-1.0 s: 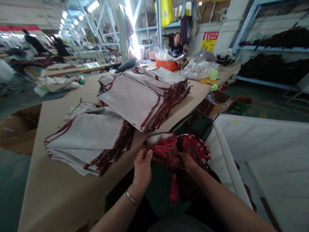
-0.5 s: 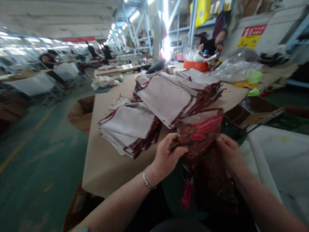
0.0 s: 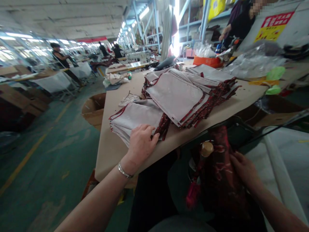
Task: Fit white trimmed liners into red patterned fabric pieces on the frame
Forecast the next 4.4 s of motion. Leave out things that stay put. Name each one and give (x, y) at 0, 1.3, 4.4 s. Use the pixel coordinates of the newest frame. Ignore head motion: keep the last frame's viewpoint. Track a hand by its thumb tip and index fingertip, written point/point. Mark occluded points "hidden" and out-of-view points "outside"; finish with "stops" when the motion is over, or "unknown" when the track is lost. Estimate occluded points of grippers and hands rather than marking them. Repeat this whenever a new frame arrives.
red patterned fabric cover with white lining: (138, 117) (128, 136) (207, 157)
left hand: (157, 134)/(155, 132) (139, 163)/(144, 166) (203, 157)/(201, 148)
right hand: (228, 156)/(228, 155) (146, 162)/(143, 160) (202, 156)/(199, 161)

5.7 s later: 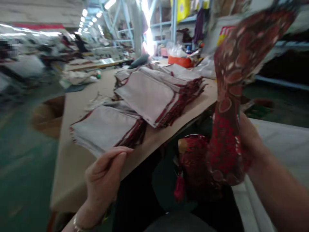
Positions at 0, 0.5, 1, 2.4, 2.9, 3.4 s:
red patterned fabric cover with white lining: (232, 97) (197, 166) (196, 154) stops
red patterned fabric cover with white lining: (106, 126) (106, 126) (104, 128) (189, 193) (179, 154) (180, 154)
left hand: (121, 157)/(125, 154) (110, 151)/(113, 145) (103, 152)/(108, 152) (179, 166)/(173, 171) (175, 147)/(175, 152) (168, 150)/(171, 146)
right hand: (215, 109)/(209, 110) (199, 159)/(200, 151) (174, 169)/(166, 168) (195, 182)/(185, 193) unknown

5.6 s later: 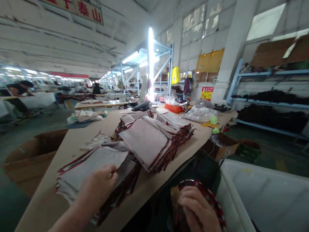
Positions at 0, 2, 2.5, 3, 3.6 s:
red patterned fabric cover with white lining: (94, 166) (114, 185) (135, 225) outside outside
right hand: (185, 210)/(178, 208) (126, 194)/(123, 193) unknown

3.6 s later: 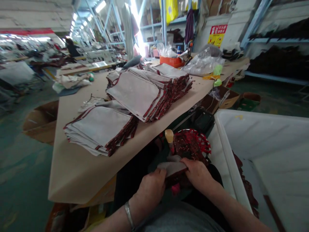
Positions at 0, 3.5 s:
red patterned fabric cover with white lining: (173, 170) (190, 159)
left hand: (159, 179)/(164, 178) (109, 144)/(112, 142)
right hand: (190, 169)/(181, 165) (193, 147)/(195, 141)

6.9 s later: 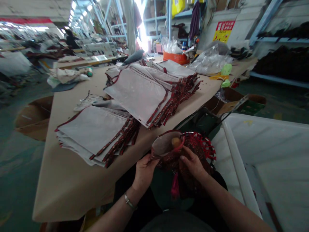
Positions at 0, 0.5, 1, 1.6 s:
red patterned fabric cover with white lining: (168, 150) (182, 159) (195, 168) (186, 165)
left hand: (161, 159)/(161, 158) (114, 164)/(118, 161) (103, 152)/(107, 153) (100, 152)/(104, 154)

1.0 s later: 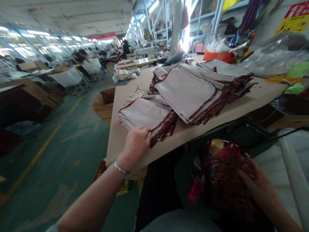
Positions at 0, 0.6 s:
red patterned fabric cover with white lining: (229, 177) (226, 167)
right hand: (238, 169)/(244, 159) (205, 181)/(200, 170)

